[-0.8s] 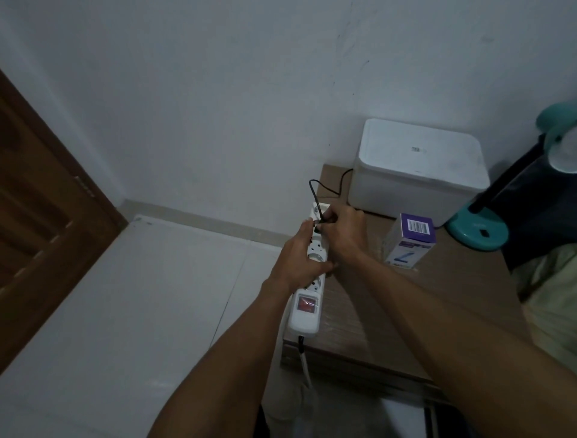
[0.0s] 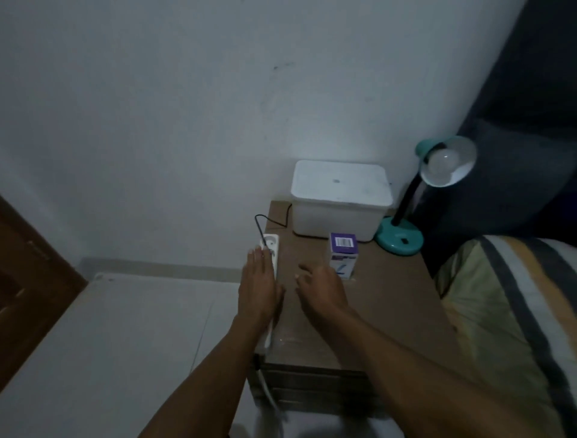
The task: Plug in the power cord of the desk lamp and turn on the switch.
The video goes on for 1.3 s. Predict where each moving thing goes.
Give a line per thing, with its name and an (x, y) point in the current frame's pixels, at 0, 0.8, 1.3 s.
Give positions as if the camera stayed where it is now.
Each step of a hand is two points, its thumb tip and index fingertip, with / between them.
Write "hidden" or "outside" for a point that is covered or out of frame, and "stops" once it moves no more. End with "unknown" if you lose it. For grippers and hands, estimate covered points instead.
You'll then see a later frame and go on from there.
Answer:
left hand: (286, 281)/(261, 245) (406, 257)/(395, 241) (403, 253)/(392, 237)
right hand: (299, 272)/(302, 262) (419, 262)/(423, 252) (409, 260)/(409, 248)

